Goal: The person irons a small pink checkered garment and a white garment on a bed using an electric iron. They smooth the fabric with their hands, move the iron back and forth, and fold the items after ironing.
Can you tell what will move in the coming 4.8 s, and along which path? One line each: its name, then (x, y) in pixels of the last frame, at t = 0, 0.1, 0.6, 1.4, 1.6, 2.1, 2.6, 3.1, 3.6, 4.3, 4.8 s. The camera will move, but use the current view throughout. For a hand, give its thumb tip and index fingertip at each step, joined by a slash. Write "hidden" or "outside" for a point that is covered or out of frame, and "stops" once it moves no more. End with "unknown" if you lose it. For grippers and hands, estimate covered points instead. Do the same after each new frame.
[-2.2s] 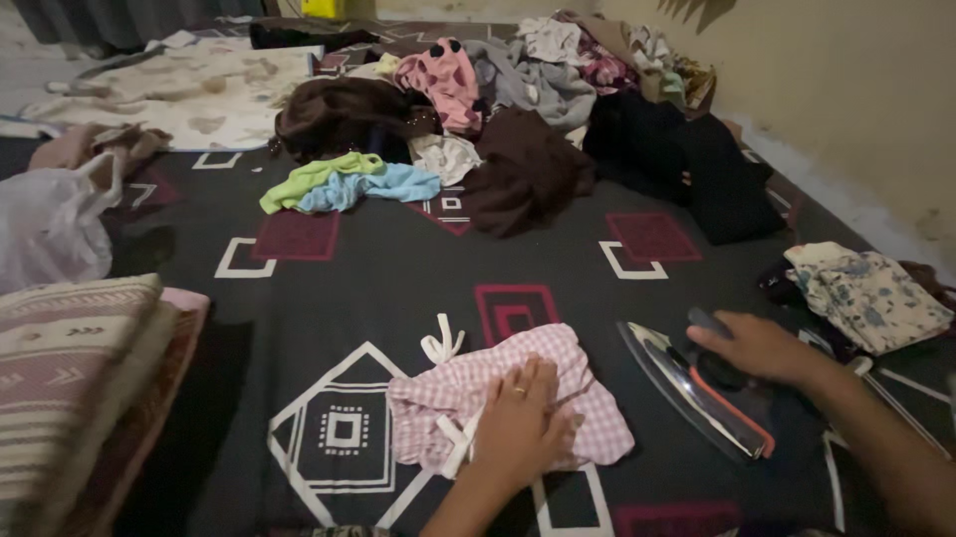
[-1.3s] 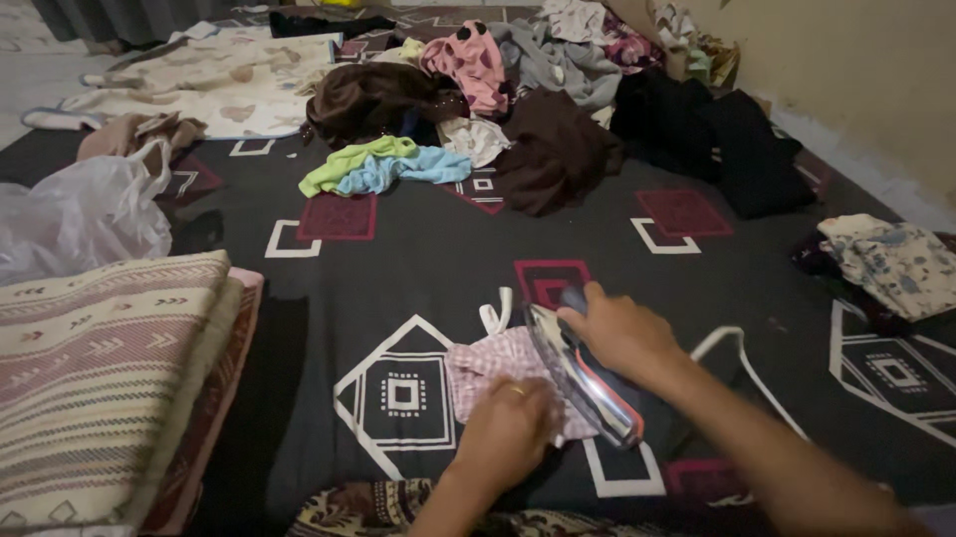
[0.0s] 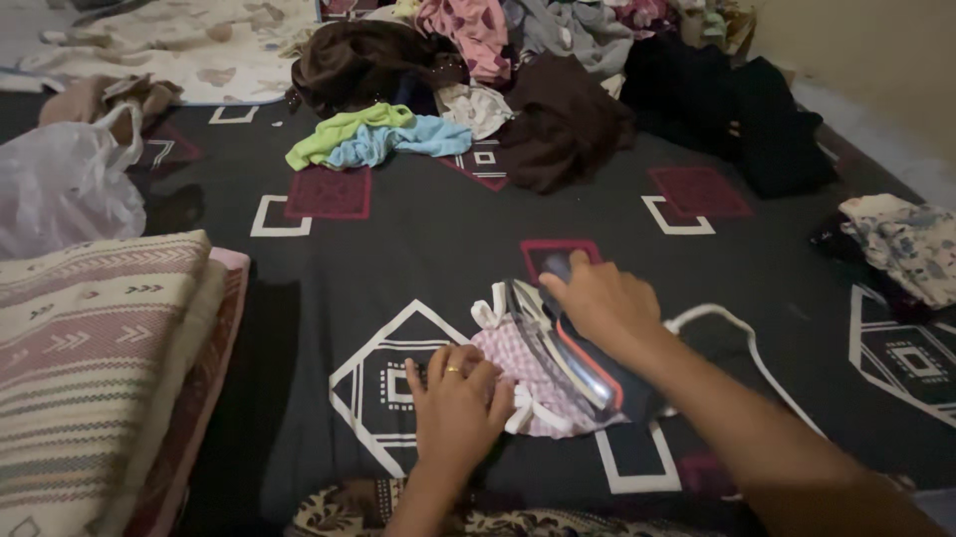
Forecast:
electric iron with orange trim: (580, 346) (583, 345) (638, 366) (755, 346) (756, 338) (754, 342) (752, 338) (651, 293) (670, 373) (658, 380) (735, 351)
pink checkered shorts: (535, 380) (538, 379) (547, 361) (591, 356) (574, 356) (570, 361) (574, 357) (574, 365) (569, 368) (564, 364) (573, 364)
left hand: (509, 384)/(494, 381) (508, 382)/(494, 381) (513, 384)/(499, 373) (535, 362)/(510, 342) (582, 330)/(574, 274) (619, 375)/(600, 322) (650, 413)/(621, 338) (628, 443)/(613, 420) (516, 378)/(493, 330) (517, 380)/(484, 338) (506, 377)/(470, 329)
right hand: (549, 288)/(565, 274) (550, 281)/(585, 273) (606, 311)/(648, 312) (729, 285)/(766, 282) (729, 281)/(761, 281) (730, 282)/(763, 286) (725, 280)/(757, 276) (615, 225)/(647, 213) (642, 312)/(682, 310) (630, 322)/(661, 321) (712, 290)/(751, 291)

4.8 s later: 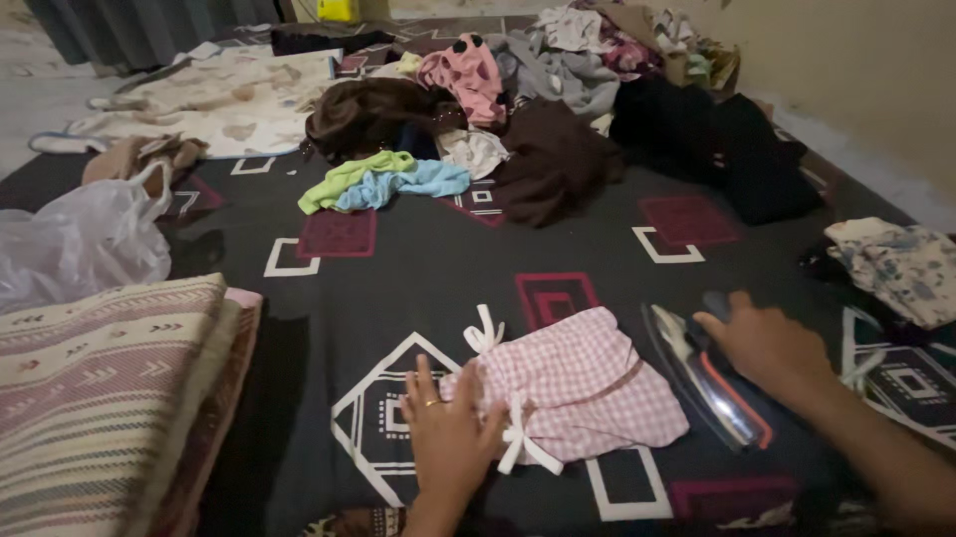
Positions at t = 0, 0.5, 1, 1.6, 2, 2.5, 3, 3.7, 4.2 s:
electric iron with orange trim: (724, 376) (760, 368) stops
pink checkered shorts: (565, 388) (574, 387) (606, 374) (614, 375) (579, 371) (578, 381) (569, 382) (574, 399) (568, 390)
left hand: (500, 401)/(467, 354) (467, 389)/(421, 364) (525, 298)/(536, 316) (580, 343)/(556, 329) (539, 386)/(512, 390) (535, 384)/(506, 390) (522, 381)/(493, 363) (569, 405)/(555, 351) (519, 436)/(501, 430)
right hand: (698, 315)/(739, 316) (509, 495)/(525, 381) (543, 395)/(547, 415) (621, 365)/(611, 356) (608, 360)/(596, 357) (607, 374)/(653, 356) (623, 377)/(658, 326) (582, 395)/(578, 351) (633, 429)/(643, 417)

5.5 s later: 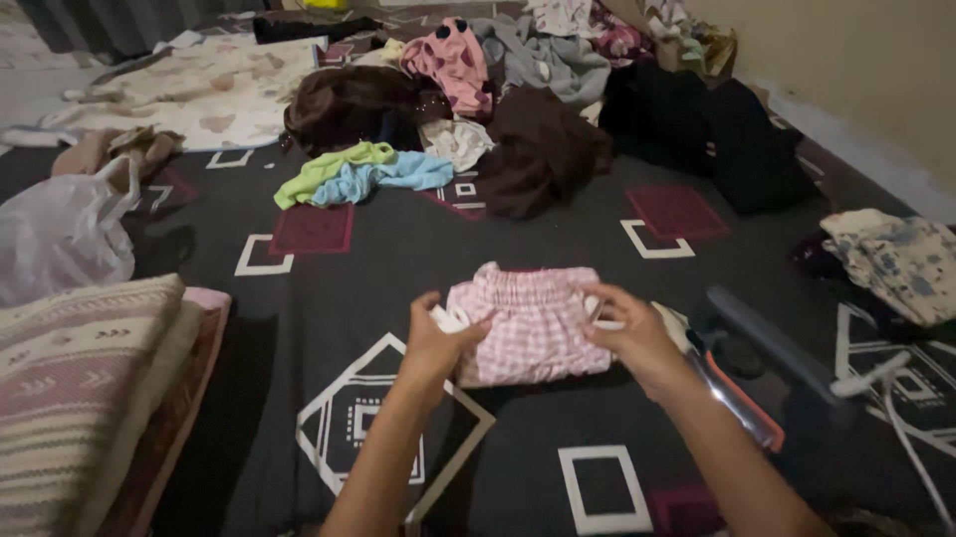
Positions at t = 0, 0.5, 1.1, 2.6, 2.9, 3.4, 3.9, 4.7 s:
electric iron with orange trim: (744, 370) (744, 370) (744, 370) (744, 370) (744, 370) (732, 369) (628, 306) (553, 375)
left hand: (486, 329)/(437, 300) (523, 325)/(524, 288) (521, 333)/(514, 299) (520, 342)/(509, 300) (572, 344)/(558, 298) (540, 328)/(534, 293) (349, 339)/(370, 322) (320, 347)/(356, 331)
right hand: (586, 336)/(583, 294) (531, 315)/(535, 286) (517, 329)/(526, 290) (516, 333)/(523, 294) (570, 267)/(566, 253) (684, 310)/(749, 304) (598, 265)/(640, 256) (523, 367)/(553, 346)

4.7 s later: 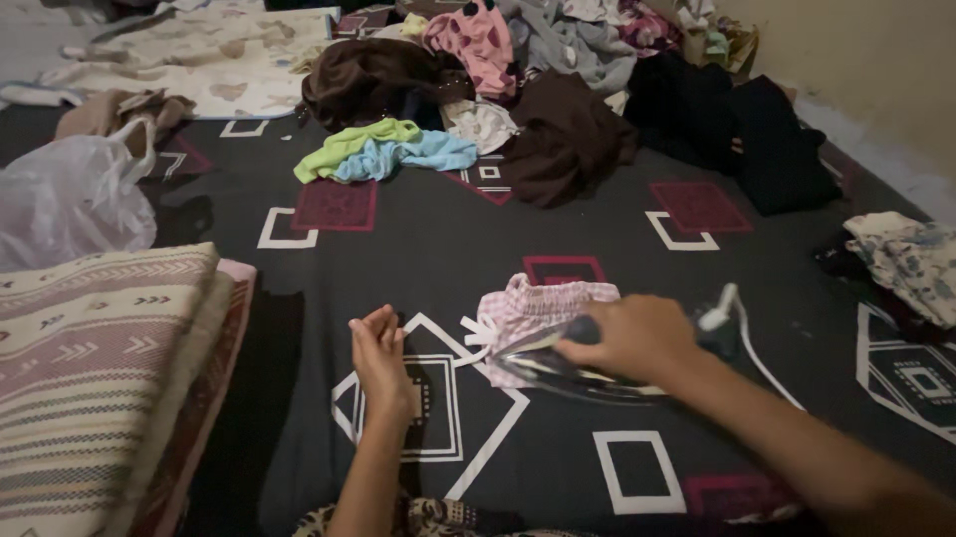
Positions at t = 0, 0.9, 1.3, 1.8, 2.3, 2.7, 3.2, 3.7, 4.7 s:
electric iron with orange trim: (597, 361) (673, 359) (741, 347) (742, 337) (700, 330) stops
pink checkered shorts: (545, 328) (545, 328) (568, 329) (588, 320) (566, 253) outside outside outside outside
left hand: (351, 323)/(384, 309) (430, 312)/(421, 313) (509, 323)/(462, 328) (547, 313)/(549, 314) (477, 261)/(489, 244) (795, 201)/(775, 161) (904, 217)/(858, 235) (878, 223)/(848, 246) (867, 163)/(833, 180)
right hand: (563, 352)/(588, 333) (620, 334)/(650, 316) (692, 300)/(729, 309) (682, 286)/(719, 291) (611, 255)/(601, 246) (906, 209)/(843, 185) outside outside (874, 234)/(881, 231)

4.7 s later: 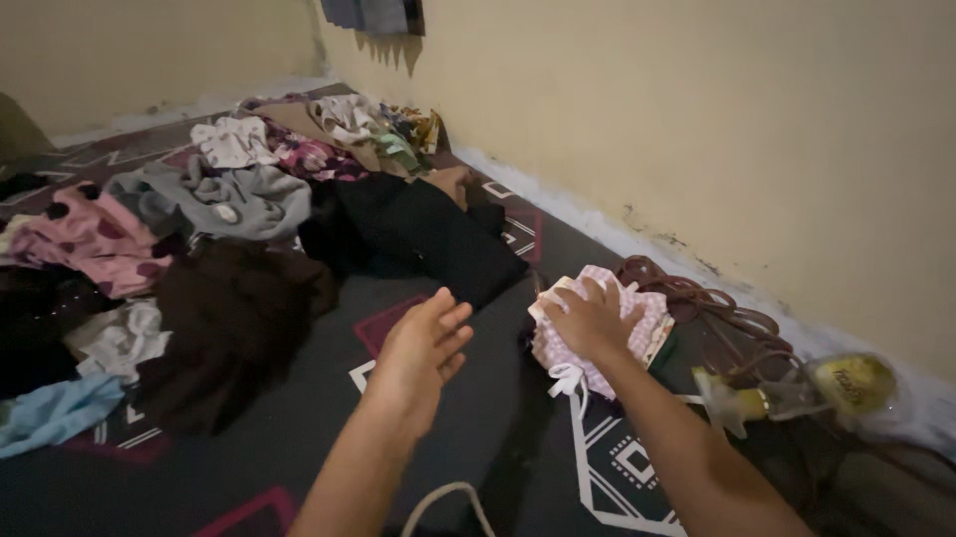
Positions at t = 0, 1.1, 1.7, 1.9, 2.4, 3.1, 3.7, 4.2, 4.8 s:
pink checkered shorts: (600, 328) (517, 436) stops
small white pants: (119, 340) (119, 340) (119, 340) (119, 340) (291, 380) outside outside outside (104, 433)
left hand: (441, 298)/(449, 301) (243, 497)/(243, 495) outside outside outside outside outside outside outside
right hand: (542, 306)/(555, 292) (367, 397)/(398, 377) (371, 428)/(374, 367) (356, 452)/(394, 394) (225, 495)/(247, 469) outside outside outside outside

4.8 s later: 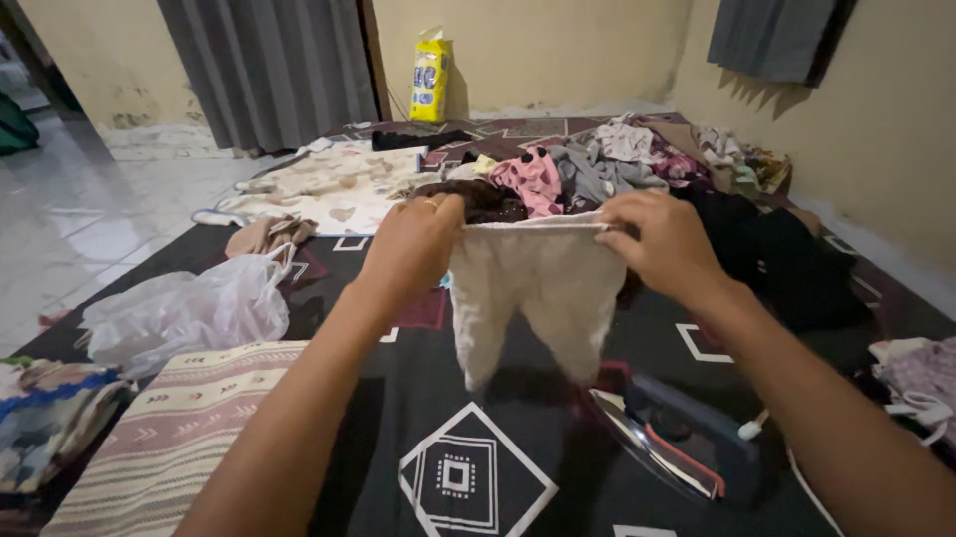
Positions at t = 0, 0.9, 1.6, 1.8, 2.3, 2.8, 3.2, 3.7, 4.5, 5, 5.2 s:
electric iron with orange trim: (672, 436) (746, 438) (810, 430) stops
small white pants: (535, 283) (556, 411) (552, 424) (557, 411) (579, 399) (575, 374) (617, 299) (581, 431) (585, 419) (613, 422) (621, 423)
left hand: (451, 232)/(446, 227) (565, 499)/(570, 482) outside/(544, 500) (543, 508)/(549, 481) (513, 452)/(503, 411) (486, 339)/(467, 331) (475, 292)/(484, 294) (489, 458)/(480, 459) (630, 481)/(629, 456) (718, 512)/(730, 488) (721, 513)/(732, 498)
right hand: (603, 242)/(607, 224) (730, 416)/(729, 374) (632, 385)/(645, 368) (658, 380)/(663, 371) (697, 358)/(693, 358) (735, 337)/(731, 332) (743, 326)/(760, 312) (730, 508)/(730, 494) (713, 455)/(723, 447) (711, 469)/(698, 447) (719, 469)/(704, 441)

